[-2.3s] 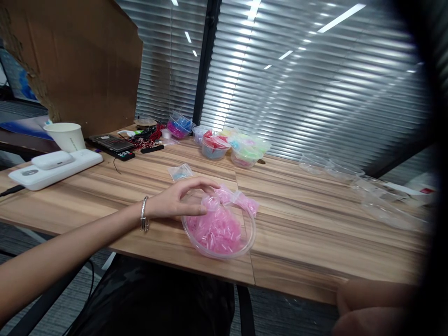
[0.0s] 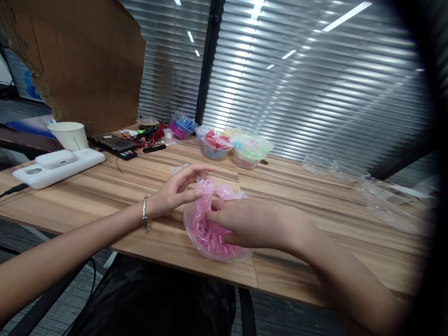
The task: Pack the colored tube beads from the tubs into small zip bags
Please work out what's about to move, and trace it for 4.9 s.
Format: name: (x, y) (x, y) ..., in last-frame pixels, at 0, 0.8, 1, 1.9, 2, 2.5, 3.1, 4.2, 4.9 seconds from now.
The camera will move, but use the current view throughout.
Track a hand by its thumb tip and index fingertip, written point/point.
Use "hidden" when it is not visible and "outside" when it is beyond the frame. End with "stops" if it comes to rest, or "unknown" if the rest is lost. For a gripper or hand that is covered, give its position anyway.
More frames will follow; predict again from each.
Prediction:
small zip bag of pink tube beads: (204, 192) (212, 198) (212, 200) (214, 205) (214, 205) (215, 206) (215, 206) stops
left hand: (206, 195)/(216, 171) (209, 207)/(218, 178) (208, 211)/(219, 180) (209, 217)/(220, 187) (209, 217)/(220, 187) (209, 217)/(221, 188) (209, 217)/(220, 189) stops
right hand: (232, 229)/(222, 230) (238, 207)/(238, 216) (231, 199)/(225, 205) (225, 199)/(208, 197) (226, 196)/(208, 197) (232, 192)/(213, 199) (239, 193)/(213, 198) (229, 200)/(210, 205) (229, 199)/(211, 204)

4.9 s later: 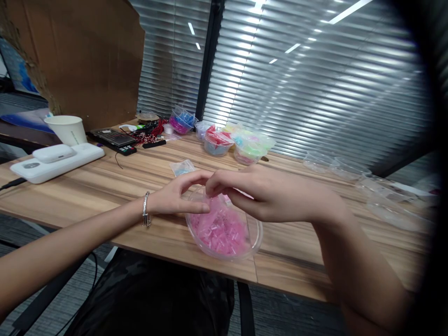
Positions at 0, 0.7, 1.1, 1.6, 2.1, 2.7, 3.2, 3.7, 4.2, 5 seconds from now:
small zip bag of pink tube beads: (215, 205) (214, 205) (213, 202) (207, 194) (215, 199) (216, 194) stops
left hand: (209, 212)/(219, 188) (208, 211)/(219, 184) (208, 207)/(219, 181) (208, 204)/(216, 171) (212, 199)/(215, 184) (209, 188)/(210, 183) (210, 188)/(213, 182) (207, 186)/(211, 179) stops
right hand: (230, 194)/(212, 200) (235, 197)/(208, 198) (245, 191)/(213, 190) (221, 201)/(216, 196) (234, 198)/(230, 202) (228, 192)/(216, 184) (227, 190)/(214, 189) (227, 189)/(210, 186) (228, 187)/(223, 185) (228, 186)/(219, 182)

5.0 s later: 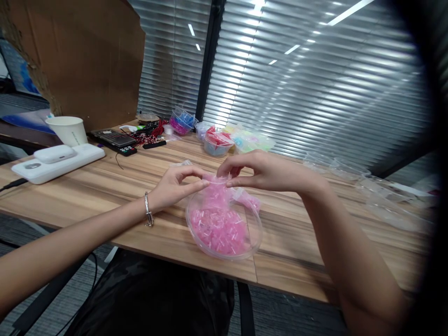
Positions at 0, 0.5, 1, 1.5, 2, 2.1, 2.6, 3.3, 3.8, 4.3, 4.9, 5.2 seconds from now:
small zip bag of pink tube beads: (217, 192) (218, 194) (215, 198) (212, 199) (212, 198) (212, 198) (211, 203) (209, 204) stops
left hand: (208, 185)/(212, 179) (208, 188)/(211, 180) (208, 187)/(212, 181) (209, 189)/(205, 173) (208, 188)/(204, 178) (208, 188)/(205, 177) (207, 191)/(206, 177) (208, 194)/(208, 181) (208, 194)/(207, 182) (207, 195)/(204, 188) stops
right hand: (228, 186)/(219, 182) (227, 189)/(208, 184) (226, 190)/(216, 192) (223, 193)/(212, 195) (228, 188)/(217, 185) (229, 187)/(219, 187) (232, 199)/(224, 192) (226, 202)/(226, 197) (226, 206)/(221, 202) (226, 207)/(237, 196) (225, 208)/(225, 205) (225, 206)/(232, 200)

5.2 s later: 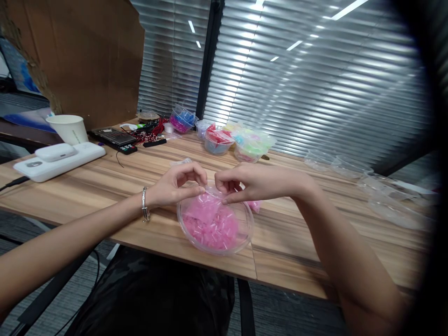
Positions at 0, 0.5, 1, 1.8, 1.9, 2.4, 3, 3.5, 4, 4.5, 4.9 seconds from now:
left hand: (206, 192)/(204, 185) (206, 192)/(205, 185) (206, 194)/(205, 188) (206, 190)/(210, 179) (208, 193)/(211, 180) (209, 201)/(213, 187) (207, 196)/(214, 200) (209, 200)/(216, 200) (206, 192)/(210, 201) (213, 206)/(218, 205) (212, 210)/(222, 210)
right hand: (225, 204)/(231, 198) (227, 207)/(215, 194) (224, 204)/(226, 201) (222, 198)/(230, 199) (223, 196)/(232, 197) (222, 195)/(230, 199) (222, 197)/(234, 200) (219, 205)/(229, 204) (225, 198)/(236, 203) (226, 202)/(230, 206) (226, 203)/(231, 207)

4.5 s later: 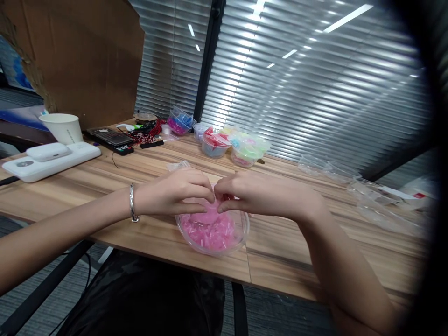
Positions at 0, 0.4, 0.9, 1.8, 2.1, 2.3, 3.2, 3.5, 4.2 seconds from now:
small zip bag of pink tube beads: (207, 213) (206, 214) (204, 212) (206, 210) (204, 212) (205, 212) (215, 196) (210, 199) (209, 199)
left hand: (209, 209)/(214, 209) (208, 213)/(217, 213) (206, 205)/(217, 207) (207, 205)/(213, 204) (206, 206)/(218, 206) (206, 207)/(216, 208) (212, 184)/(218, 176) (213, 185)/(212, 169) (212, 187)/(210, 170)
right hand: (221, 205)/(226, 209) (222, 207)/(227, 210) (217, 203)/(227, 206) (218, 203)/(227, 204) (221, 202)/(226, 204) (219, 204)/(225, 205) (228, 187)/(238, 190) (226, 188)/(230, 189) (218, 189)/(224, 188)

